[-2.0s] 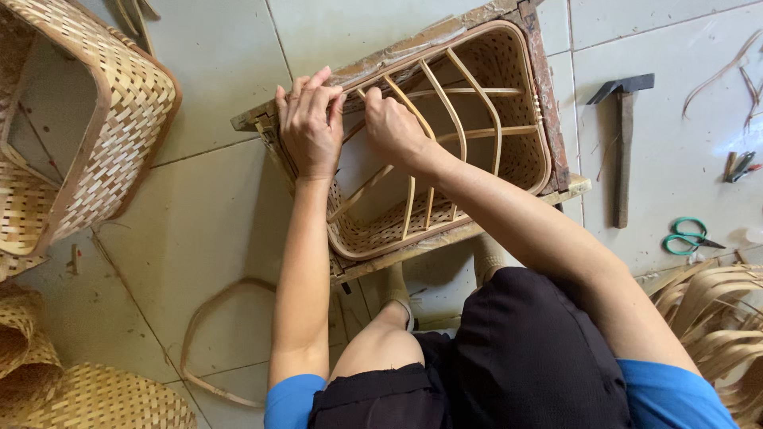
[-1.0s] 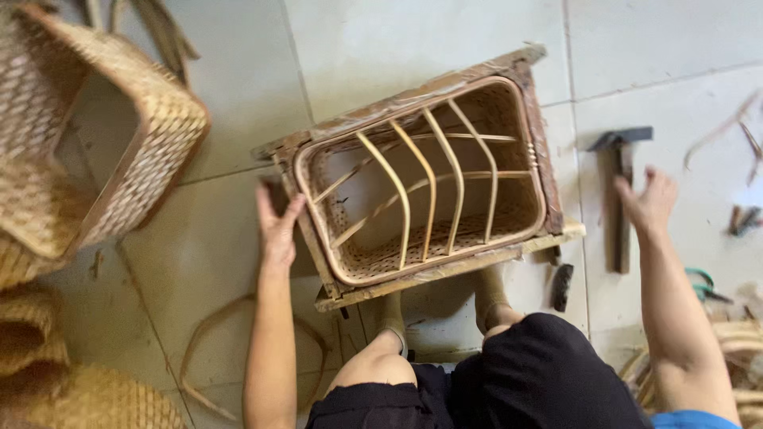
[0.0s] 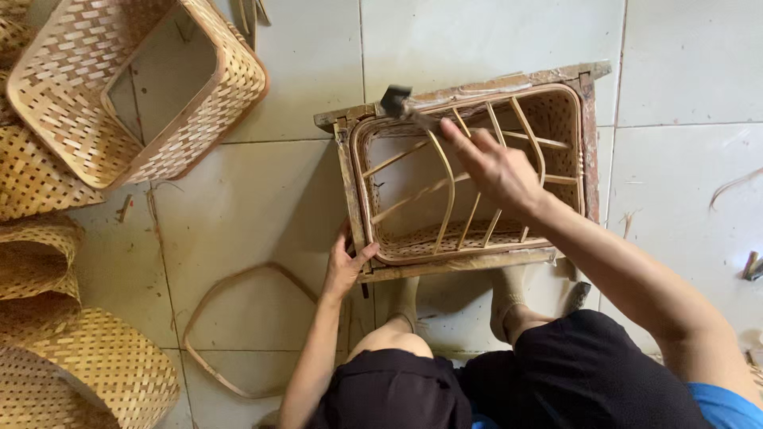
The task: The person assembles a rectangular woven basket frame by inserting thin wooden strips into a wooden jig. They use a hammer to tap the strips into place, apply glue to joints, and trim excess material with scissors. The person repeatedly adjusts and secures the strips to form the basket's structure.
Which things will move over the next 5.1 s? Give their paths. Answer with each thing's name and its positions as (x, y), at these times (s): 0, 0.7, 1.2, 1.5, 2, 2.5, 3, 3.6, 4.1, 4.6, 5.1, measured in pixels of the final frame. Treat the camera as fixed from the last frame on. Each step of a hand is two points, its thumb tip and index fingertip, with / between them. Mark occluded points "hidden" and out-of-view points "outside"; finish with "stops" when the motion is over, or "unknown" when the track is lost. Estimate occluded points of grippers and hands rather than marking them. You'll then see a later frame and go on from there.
hammer with wooden handle: (447, 131) (457, 267) (489, 275) (500, 278) (523, 276) (539, 279) (595, 269) (675, 182) (611, 176) (606, 191) (606, 191)
wooden jig holding a woven basket frame: (467, 176) (469, 168) (467, 169) (462, 164) (463, 164) (466, 161) (465, 153) (485, 159) (471, 159) stops
left hand: (375, 249)/(354, 215) (335, 228)/(352, 217) (366, 255)/(351, 229) (404, 271)/(408, 245) (408, 272)/(420, 247) (399, 264)/(428, 249) (404, 264)/(429, 247) (386, 214)/(368, 179) (369, 185)/(325, 151) (363, 187)/(326, 144) (359, 187)/(324, 144)
right hand: (473, 152)/(444, 117) (498, 277)/(444, 272) (517, 290)/(490, 272) (522, 300)/(491, 274) (541, 297)/(520, 265) (552, 304)/(532, 273) (597, 291)/(602, 270) (643, 214)/(672, 197) (602, 203)/(624, 186) (422, 223)/(406, 183) (380, 210)/(373, 181)

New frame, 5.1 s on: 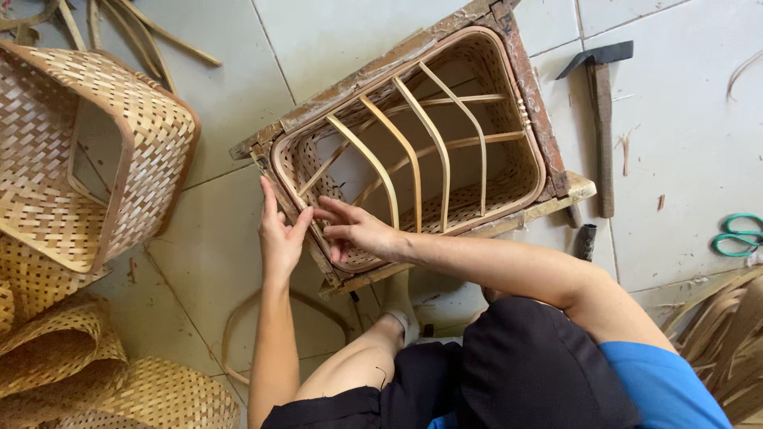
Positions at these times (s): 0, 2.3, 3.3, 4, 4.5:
wooden jig holding a woven basket frame: (409, 149) (342, 145) (390, 143) stops
left hand: (308, 209)/(259, 178) (275, 197)/(229, 167) (290, 207)/(239, 168) stops
right hand: (331, 229)/(323, 196) (757, 154)/outside (311, 198)/(311, 194) (302, 188)/(296, 190) (309, 196)/(309, 197)

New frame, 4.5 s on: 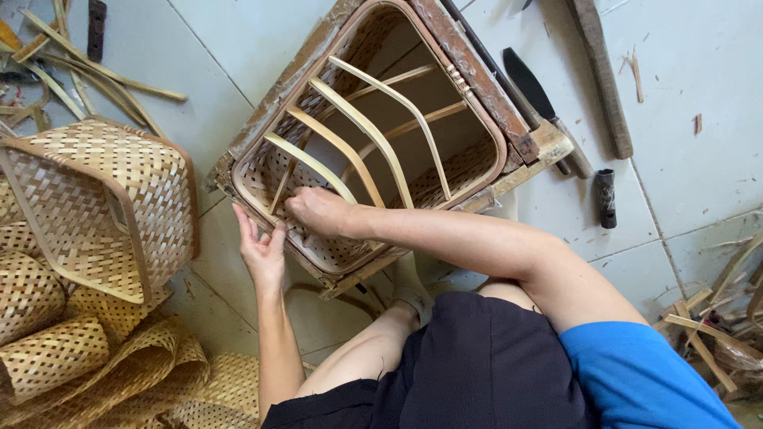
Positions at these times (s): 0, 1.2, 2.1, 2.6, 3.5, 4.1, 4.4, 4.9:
wooden jig holding a woven basket frame: (370, 133) (376, 130) (364, 154) stops
long bamboo brace strip: (391, 133) (391, 133) (391, 133) (362, 160) (366, 156) (372, 162) (365, 163) (366, 164)
left hand: (284, 225)/(234, 206) (282, 223)/(234, 201) (318, 241)/(325, 234) (304, 224)/(321, 208) (302, 219)/(317, 200) (296, 224)/(309, 217) (295, 214)/(304, 218) (294, 222)/(302, 223)
right hand: (302, 212)/(303, 212) (304, 209)/(303, 211) (313, 207)/(295, 200) (302, 220)/(292, 204) (307, 201)/(318, 201) (304, 223)/(284, 211) outside outside

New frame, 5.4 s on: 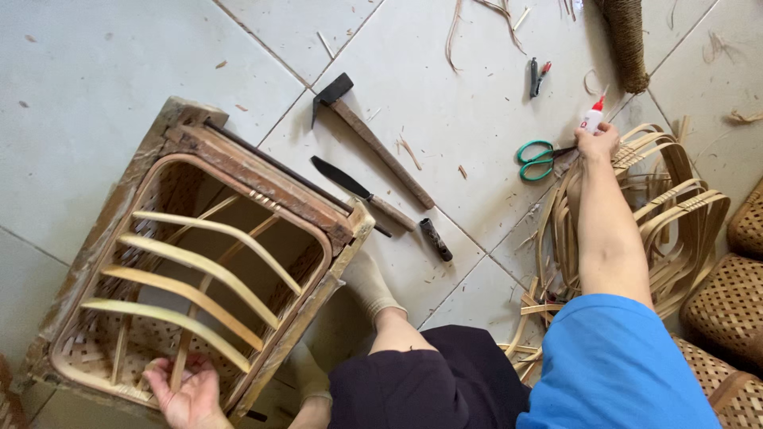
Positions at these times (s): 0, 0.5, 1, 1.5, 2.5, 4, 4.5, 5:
white glue bottle with red nozzle: (593, 118) (371, 156) (112, 377) (114, 384) (114, 385) (125, 372) (127, 373) (132, 369)
long bamboo brace strip: (206, 281) (235, 256) (264, 225) (249, 240) stops
left hand: (144, 371)/(156, 368) (167, 361)/(166, 358) (168, 360)/(173, 350) (170, 360)/(174, 352) (166, 362)/(172, 353) (165, 363)/(168, 354) (168, 363)/(173, 353) (171, 359)/(175, 347)
right hand: (574, 119)/(604, 113) (396, 160)/(384, 119) (163, 336)/(101, 347) (157, 350)/(105, 361) (156, 359)/(104, 366) (168, 343)/(105, 357) (159, 353)/(104, 364) (164, 348)/(110, 360)

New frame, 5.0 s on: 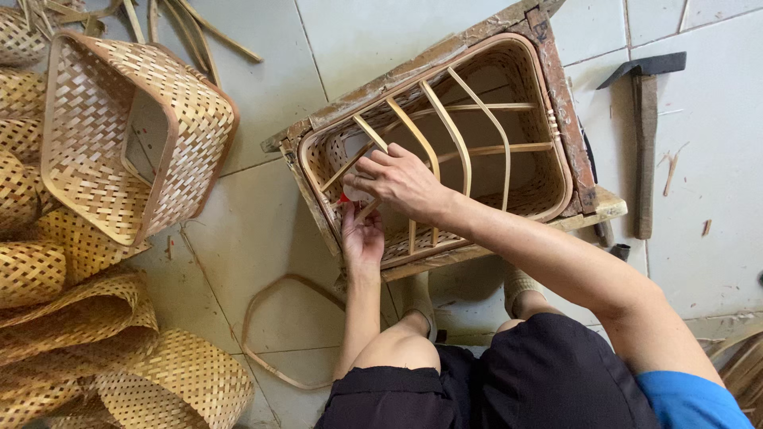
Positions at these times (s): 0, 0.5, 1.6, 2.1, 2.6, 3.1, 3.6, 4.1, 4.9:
white glue bottle with red nozzle: (355, 191) (354, 192) outside outside outside stops
long bamboo brace strip: (447, 156) (446, 157) (413, 165) (458, 158) (462, 157) (463, 156) (460, 156) (461, 154) (443, 161)
left hand: (348, 206)/(353, 199) (345, 206)/(350, 198) (342, 206)/(349, 206) (360, 205)/(364, 202) (360, 205)/(364, 203) (360, 204)/(365, 203) (368, 202)/(375, 199) (365, 204)/(377, 187) (343, 171)/(344, 174)
right hand: (375, 192)/(343, 174) (379, 199)/(345, 178) outside outside outside outside outside (385, 209)/(365, 191) (678, 122)/(713, 98)

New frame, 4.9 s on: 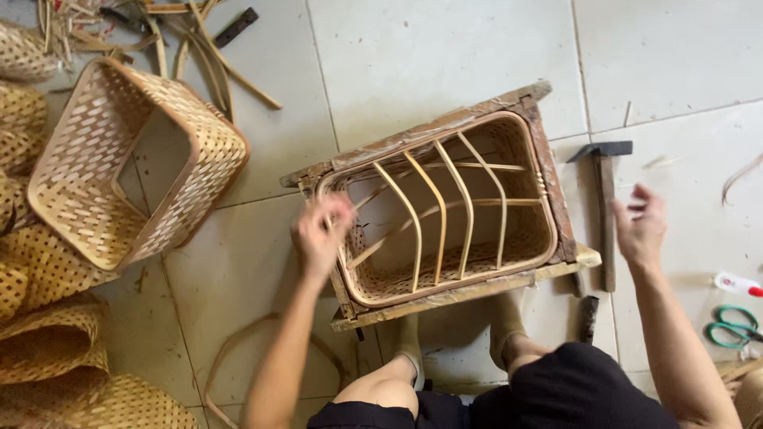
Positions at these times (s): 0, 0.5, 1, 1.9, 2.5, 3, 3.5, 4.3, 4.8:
hammer with wooden handle: (606, 205) (606, 205) (606, 205) (606, 205) (606, 205) (611, 188) (445, 178) (414, 185) (438, 171)
wooden jig holding a woven basket frame: (436, 209) (437, 211) (439, 233) (433, 211) (434, 211) (432, 216) (438, 215) (432, 211) (429, 212)
left hand: (349, 207)/(348, 210) (357, 174)/(346, 151) (356, 222)/(339, 197) (354, 171)/(357, 166) (348, 169)/(342, 160) (315, 191)/(279, 179) (325, 186)/(298, 177) (320, 183)/(291, 178) (321, 181)/(294, 172)
right hand: (614, 201)/(637, 186) (554, 176)/(552, 165) (554, 209)/(555, 186) (540, 181)/(545, 167) (584, 159)/(596, 142) (604, 191)/(622, 191) (465, 194)/(440, 179) (410, 181)/(386, 152) (436, 176)/(414, 144)

